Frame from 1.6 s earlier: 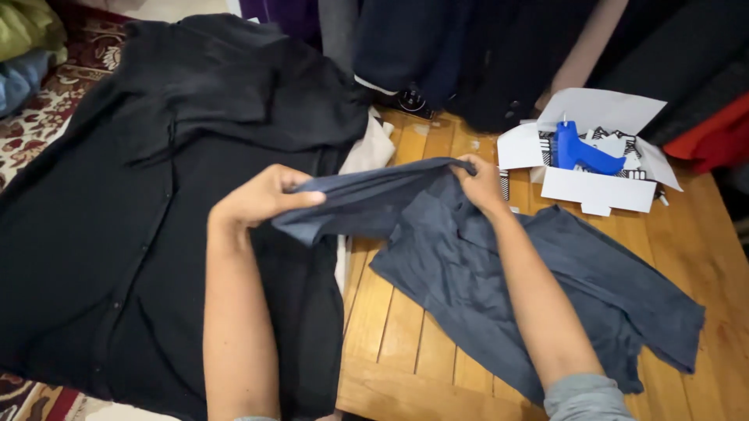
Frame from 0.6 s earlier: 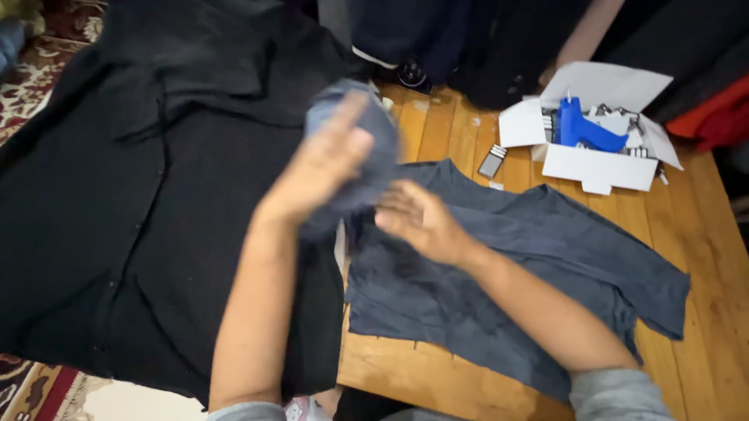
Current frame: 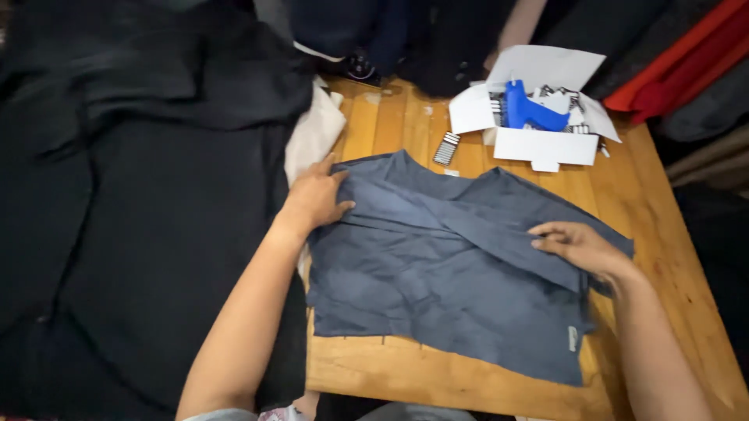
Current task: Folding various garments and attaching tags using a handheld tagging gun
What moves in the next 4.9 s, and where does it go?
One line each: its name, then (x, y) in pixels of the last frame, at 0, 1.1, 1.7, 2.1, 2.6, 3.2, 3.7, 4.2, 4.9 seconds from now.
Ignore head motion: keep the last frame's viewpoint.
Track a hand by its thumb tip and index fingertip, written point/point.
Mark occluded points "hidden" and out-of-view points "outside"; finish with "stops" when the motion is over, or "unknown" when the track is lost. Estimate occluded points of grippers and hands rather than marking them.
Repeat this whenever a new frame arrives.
blue-grey long-sleeve shirt: (451, 269) (453, 265) (446, 264) (435, 218) (218, 171) (170, 113) (156, 109) (143, 122) (168, 164)
left hand: (352, 206)/(347, 171) (373, 194)/(337, 158) (374, 202)/(373, 183) (314, 162)/(306, 128) (50, 108)/outside (19, 79)/(1, 79) (17, 172)/outside outside outside
right hand: (533, 242)/(527, 236) (547, 235)/(577, 214) (528, 230)/(534, 217) (530, 190)/(533, 167) (344, 113)/(353, 81) (238, 101)/(243, 77) (248, 203)/(228, 179) (260, 204)/(232, 206) (215, 343)/(206, 334)

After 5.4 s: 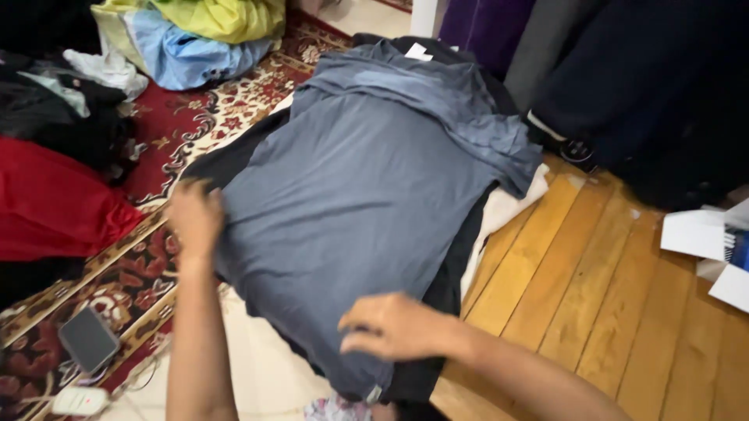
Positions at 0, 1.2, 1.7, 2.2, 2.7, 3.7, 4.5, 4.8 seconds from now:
blue-grey long-sleeve shirt: (363, 199) (377, 176) (359, 164) (367, 172) (372, 171) (357, 186) (358, 176) (365, 179)
left hand: (217, 194)/(210, 184) (451, 111)/(451, 88) (486, 151)/(487, 144) (330, 83)/(329, 72) (406, 76)/(429, 44) (272, 84)/(253, 71) (395, 62)/(391, 45) (425, 107)/(415, 82)
right hand: (346, 345)/(342, 328) (529, 152)/(533, 153) (516, 143)/(521, 137) (470, 159)/(476, 148) (528, 141)/(522, 137) (451, 169)/(448, 159) (465, 151)/(465, 138) (455, 159)/(463, 138)

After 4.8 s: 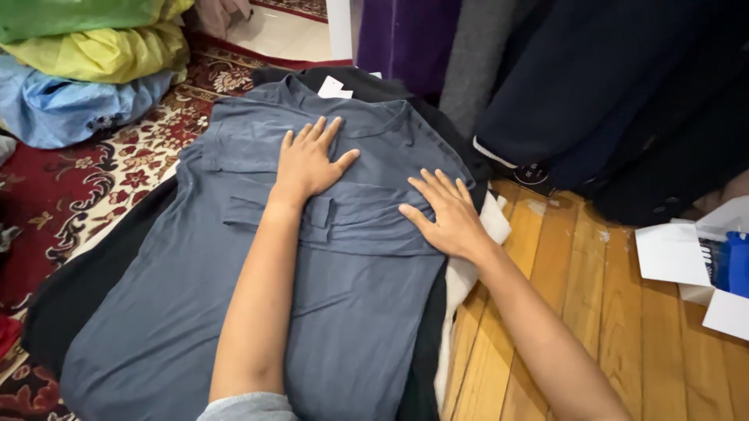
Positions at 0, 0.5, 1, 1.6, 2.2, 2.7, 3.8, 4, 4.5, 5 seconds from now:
blue-grey long-sleeve shirt: (298, 251) (317, 245) (324, 237) (291, 269) (298, 257) (283, 263) hidden hidden hidden hidden
left hand: (358, 151)/(340, 120) (311, 100)/(292, 78) (334, 85)/(325, 55) (319, 199)/(310, 173) (103, 320)/(86, 320) (82, 361)/(63, 358) outside outside outside outside
right hand: (405, 209)/(409, 180) (408, 138)/(421, 122) (428, 141)/(437, 122) (409, 168)/(419, 157) outside outside outside outside outside outside

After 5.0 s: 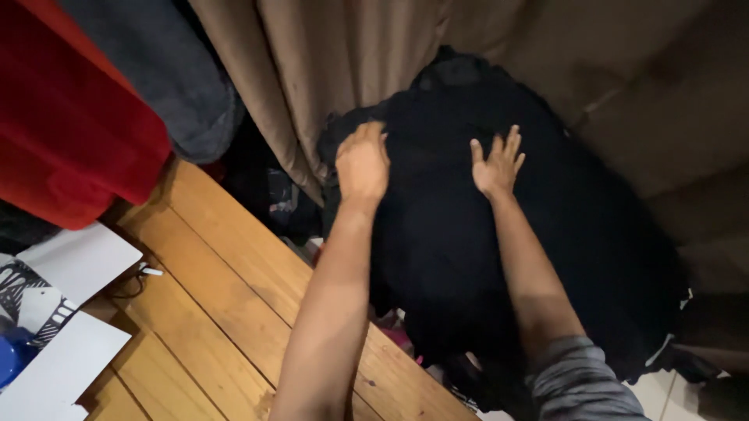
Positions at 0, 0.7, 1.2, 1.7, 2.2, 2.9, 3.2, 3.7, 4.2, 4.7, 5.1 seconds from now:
black top with gold clasp: (480, 222) (488, 235) (537, 250) (548, 269) (506, 207) outside outside outside outside outside outside
left hand: (386, 138)/(386, 130) (391, 162)/(399, 143) (444, 231)/(441, 225) (468, 247)/(470, 233) (378, 244)/(385, 240) outside outside outside outside outside outside
right hand: (474, 140)/(494, 136) (504, 158)/(520, 166) (678, 172)/(669, 163) (676, 137)/(666, 133) (616, 86)/(651, 63) (354, 403)/(374, 297) outside outside outside outside/(121, 384) outside

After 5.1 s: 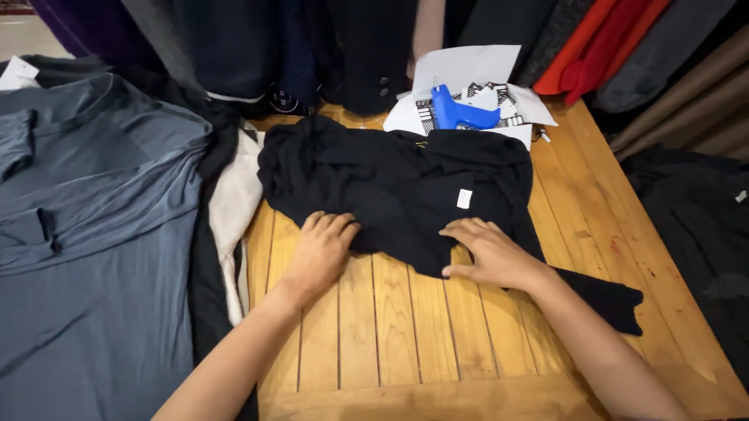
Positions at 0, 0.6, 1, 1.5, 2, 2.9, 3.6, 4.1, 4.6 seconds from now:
black top with gold clasp: (404, 193) (404, 194) (408, 215) (380, 252) (393, 258) (407, 252) (417, 250) (408, 261) (404, 262)
left hand: (349, 252)/(357, 227) (357, 252)/(354, 214) (322, 226)/(339, 206) (204, 218)/(231, 191) (294, 233)/(277, 207) (206, 195)/(194, 179) (269, 166)/(275, 164) (228, 144)/(232, 141) (378, 234)/(372, 212)
right hand: (445, 275)/(442, 237) (469, 218)/(462, 206) (494, 254)/(487, 250) (514, 321)/(533, 323) (470, 243)/(470, 231) (563, 189)/(556, 190) (563, 170)/(563, 169) (564, 163)/(563, 157) (444, 257)/(441, 236)

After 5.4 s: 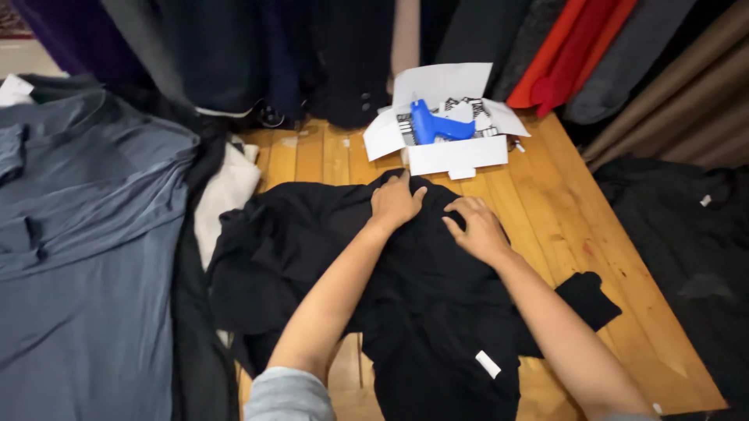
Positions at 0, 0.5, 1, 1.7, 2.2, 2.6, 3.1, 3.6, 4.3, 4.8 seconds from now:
blue tagging gun: (437, 125) (437, 125) (437, 125) (430, 125) (476, 167) (476, 226) (501, 228) (501, 229) (489, 231) (414, 236)
black-and-white paper tag: hidden hidden hidden hidden hidden hidden hidden (464, 120) (426, 134) (381, 204)
left hand: (424, 190)/(405, 174) (431, 202)/(418, 199) (393, 179)/(393, 177) (413, 192)/(410, 184) (413, 184)/(412, 166) (429, 162)/(430, 153) (463, 139)/(464, 132) (463, 127)/(466, 132) (415, 135)/(413, 111) (380, 208)/(380, 189)
right hand: (446, 221)/(445, 210) (444, 220)/(454, 206) (471, 204)/(475, 194) (441, 139)/(433, 113) (479, 185)/(486, 151) (470, 239)/(481, 213) (493, 219)/(493, 212) (489, 224)/(492, 214) (483, 226)/(484, 216) (407, 238)/(411, 222)

